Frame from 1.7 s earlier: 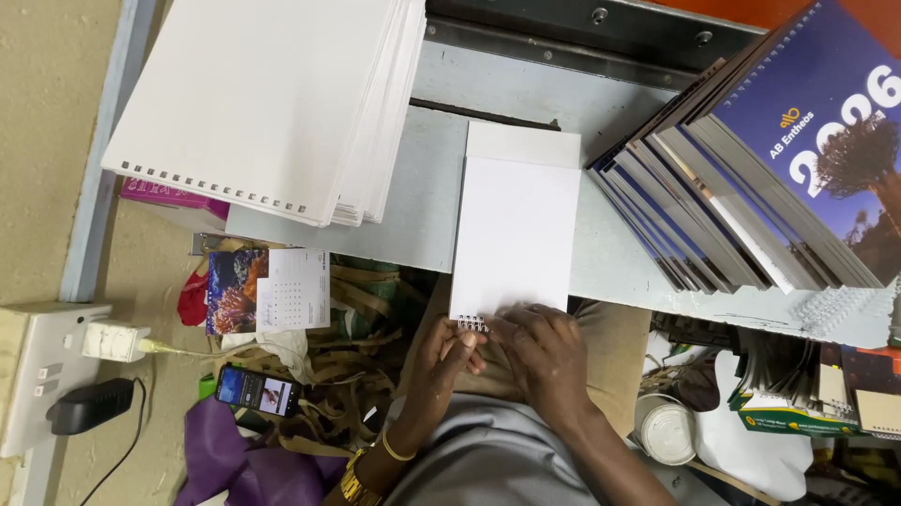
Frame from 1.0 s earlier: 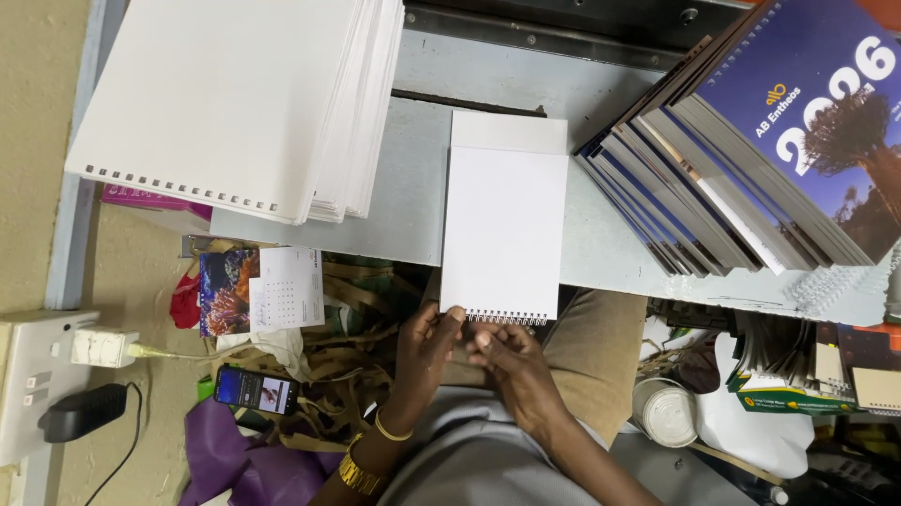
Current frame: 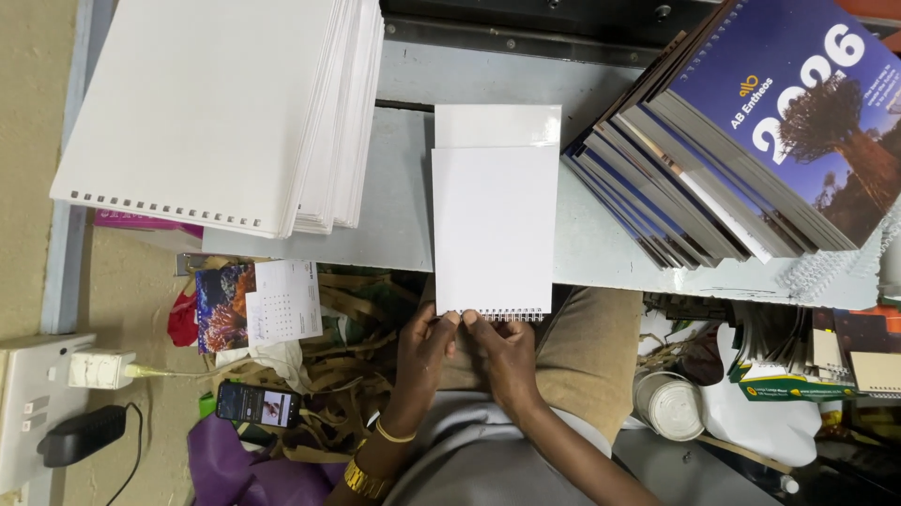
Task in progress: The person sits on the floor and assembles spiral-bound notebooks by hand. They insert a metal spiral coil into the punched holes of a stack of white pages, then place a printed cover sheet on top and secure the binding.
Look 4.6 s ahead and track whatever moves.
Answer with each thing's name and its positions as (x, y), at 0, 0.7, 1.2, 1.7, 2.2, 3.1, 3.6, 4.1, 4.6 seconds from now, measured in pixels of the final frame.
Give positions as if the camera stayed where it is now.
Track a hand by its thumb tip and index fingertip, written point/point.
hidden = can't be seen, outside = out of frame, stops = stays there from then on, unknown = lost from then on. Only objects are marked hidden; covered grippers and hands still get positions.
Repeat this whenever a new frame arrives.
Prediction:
white punched pages with backing card: (494, 211) (492, 207) (498, 205) (499, 212) (504, 216) (509, 222) (505, 223) (497, 215) (499, 217)
left hand: (453, 318)/(461, 318) (455, 313)/(461, 304) (458, 307)/(463, 303) (451, 307)/(456, 323) (465, 316)/(468, 317) (474, 309)/(474, 333) (494, 318)/(498, 325) (497, 312)/(495, 318) (495, 310)/(498, 330)
right hand: (468, 316)/(480, 343) (459, 311)/(468, 339) (458, 304)/(457, 319) (471, 314)/(464, 329) (477, 312)/(470, 319) (496, 317)/(487, 325) (519, 319)/(514, 325) (511, 311)/(520, 321) (513, 308)/(530, 319)

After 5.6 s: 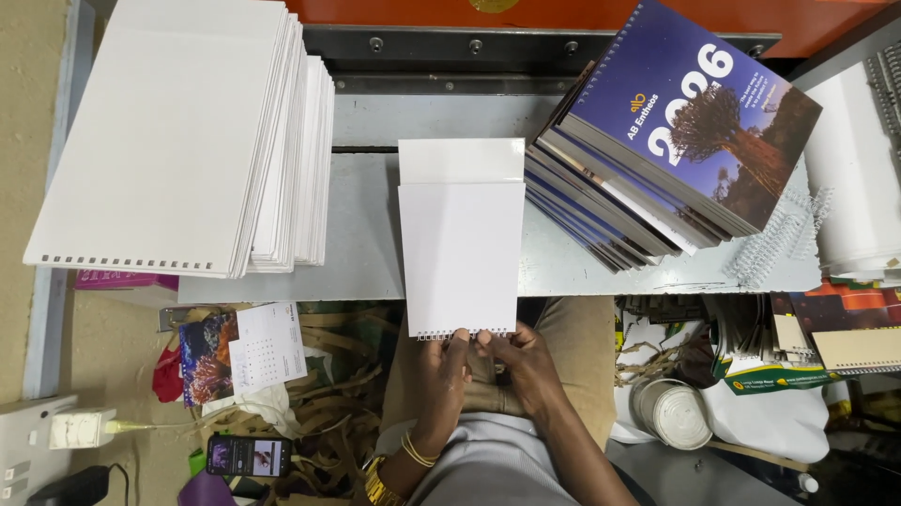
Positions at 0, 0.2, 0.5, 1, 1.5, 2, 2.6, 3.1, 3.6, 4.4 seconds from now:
left hand: (463, 334)/(462, 350) (464, 331)/(470, 340) (476, 328)/(476, 340) (480, 326)/(487, 340) (484, 328)/(486, 365) (493, 332)/(491, 356) (496, 325)/(488, 367) (492, 324)/(493, 342) (494, 325)/(489, 362) (492, 331)/(490, 346)
right hand: (480, 334)/(487, 336) (488, 331)/(486, 330) (489, 327)/(485, 324) (495, 325)/(494, 328) (494, 329)/(499, 334) (502, 326)/(505, 332) (502, 326)/(505, 324) (501, 326)/(505, 320) (501, 327)/(507, 321) (499, 327)/(500, 334)

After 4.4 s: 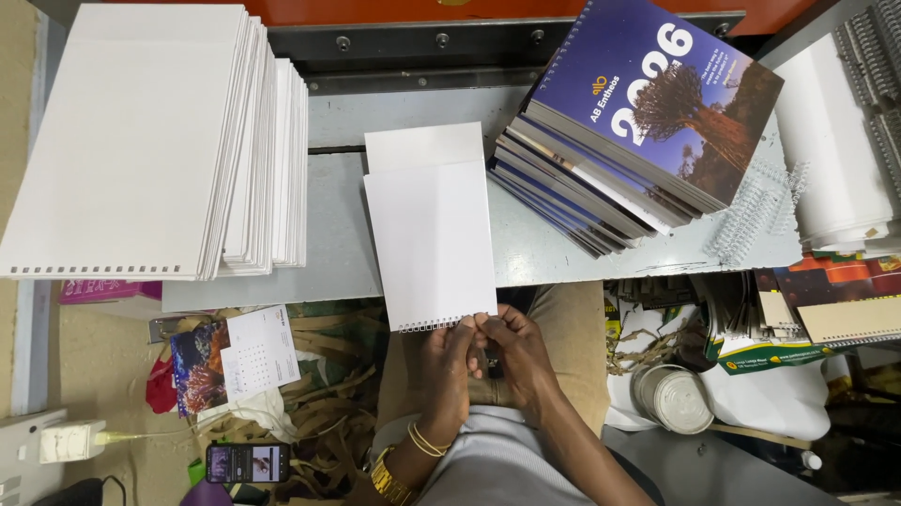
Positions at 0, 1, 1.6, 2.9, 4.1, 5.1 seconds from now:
white punched pages with backing card: (431, 229) (432, 235) (432, 232) (430, 231) (427, 232) (491, 281)
left hand: (473, 322)/(472, 337) (443, 315)/(445, 339) (453, 307)/(466, 335) (471, 316)/(480, 325) (425, 315)/(440, 361) (495, 374)/(480, 351)
right hand: (481, 317)/(481, 324) (470, 322)/(467, 324) (476, 316)/(466, 330) (484, 312)/(480, 325) (480, 303)/(476, 324) (560, 374)/(532, 342)

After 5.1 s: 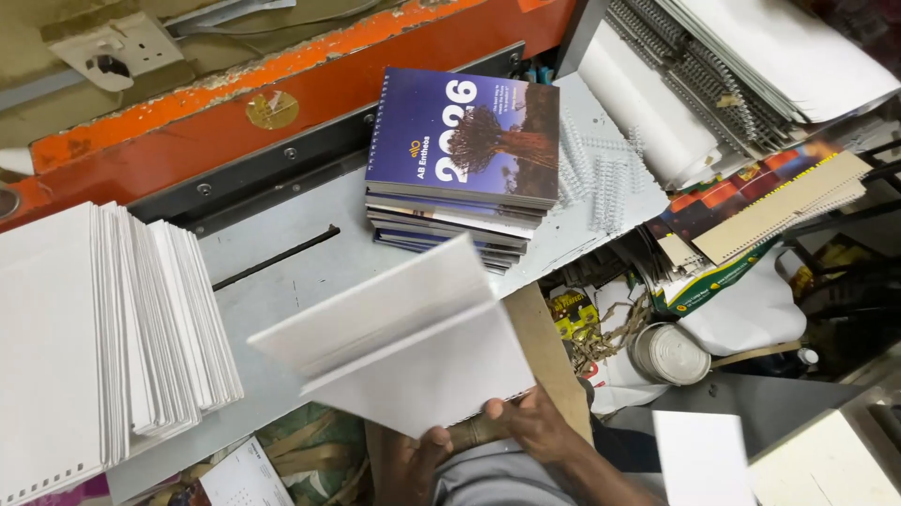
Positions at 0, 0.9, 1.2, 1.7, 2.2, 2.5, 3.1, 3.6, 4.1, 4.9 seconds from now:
white punched pages with backing card: (408, 344) (826, 481) (831, 483) hidden hidden hidden hidden hidden hidden hidden
white wire binding coil: hidden (771, 504) outside hidden hidden hidden hidden hidden hidden hidden
calendar page set with purple 2026 cover: (465, 136) (465, 136) (465, 136) (465, 136) (456, 129) (461, 128) (461, 126) (461, 125) (479, 116) (475, 109)
left hand: (442, 428)/(431, 409) (479, 405)/(486, 377) (489, 390)/(497, 382) (476, 400)/(488, 386) (420, 422)/(435, 407) (426, 422)/(436, 404) (420, 423)/(430, 406) (421, 424)/(431, 406) (427, 423)/(437, 408) (406, 289)/(420, 256)
right hand: (489, 405)/(467, 383) outside outside (625, 319)/(630, 308) (459, 208)/(458, 160) (462, 203)/(459, 167) (459, 199)/(463, 170) (470, 195)/(462, 170) (489, 187)/(482, 165) (507, 181)/(471, 168)

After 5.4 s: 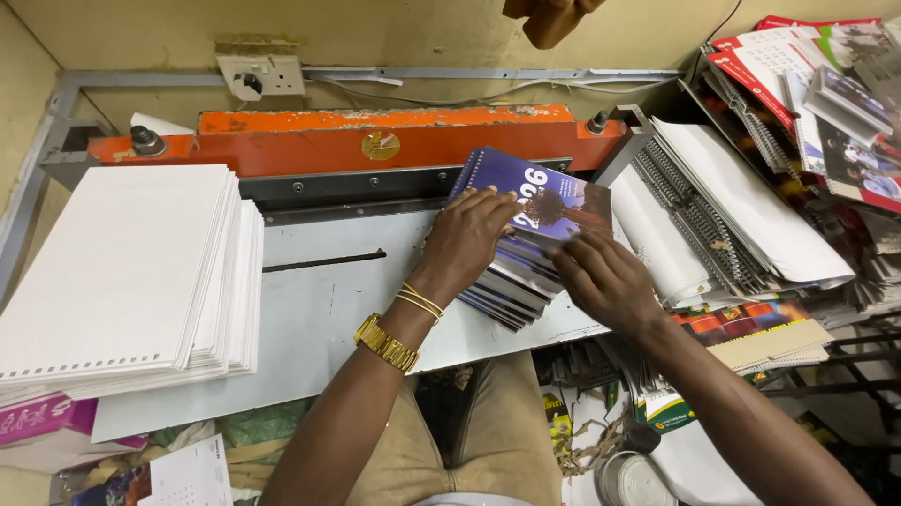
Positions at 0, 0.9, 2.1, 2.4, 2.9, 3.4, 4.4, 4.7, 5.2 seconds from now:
calendar page set with purple 2026 cover: (539, 200) (553, 201) (404, 312) (437, 298) (385, 297) (338, 311) (398, 313) (386, 320) (383, 313)
white punched backing card: (113, 267) (113, 267) (113, 267) (113, 267) (196, 315) (266, 316) (396, 304) (372, 307) (361, 295)
left hand: (511, 227)/(519, 209) (520, 235)/(522, 203) (364, 325)/(357, 317) (195, 366)/(72, 332) (259, 401)/(259, 403) (382, 429)/(364, 443) (380, 314)/(372, 314) (382, 328)/(365, 309) (384, 331)/(352, 306)
right hand: (557, 264)/(550, 253) (578, 246)/(581, 246) (415, 327)/(415, 312) (440, 332)/(446, 334) (409, 333)/(397, 307) (360, 334)/(361, 295) (416, 317)/(410, 300) stops

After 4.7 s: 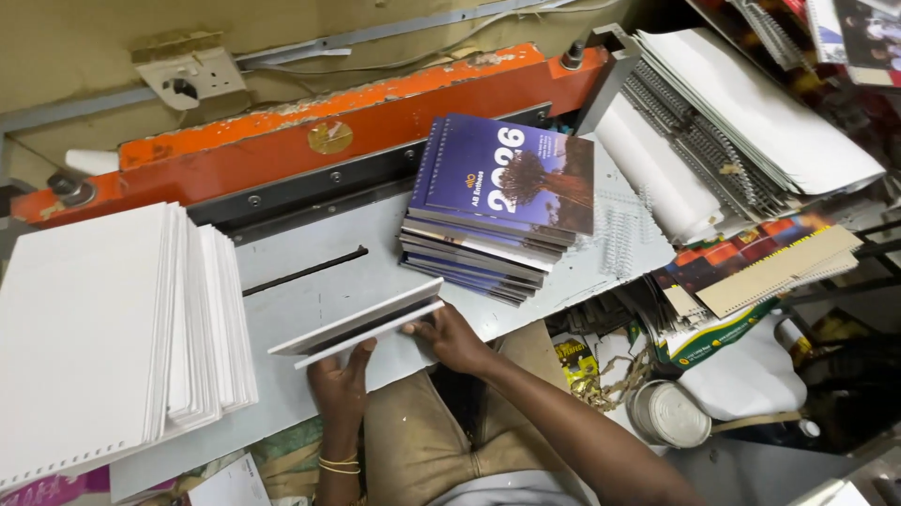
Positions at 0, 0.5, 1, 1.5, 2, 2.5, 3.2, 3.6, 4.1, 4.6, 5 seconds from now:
calendar page set with purple 2026 cover: (370, 335) (366, 331) (397, 313) (373, 341) stops
white punched backing card: (358, 318) (341, 310) (349, 245) (345, 270) stops
tangled white wire binding coils: hidden hidden hidden hidden (619, 241) (619, 241) (619, 241) (601, 241) (620, 238) (587, 315) (494, 398)
right hand: (405, 323)/(402, 308) (408, 327)/(402, 304) (424, 360)/(422, 333) (580, 253)/(574, 268) (649, 211)/(660, 213) (650, 206)/(667, 203) (654, 214)/(662, 209) (594, 221)/(611, 231) (630, 224)/(625, 223) (589, 333)/(591, 312) (488, 429)/(475, 410)

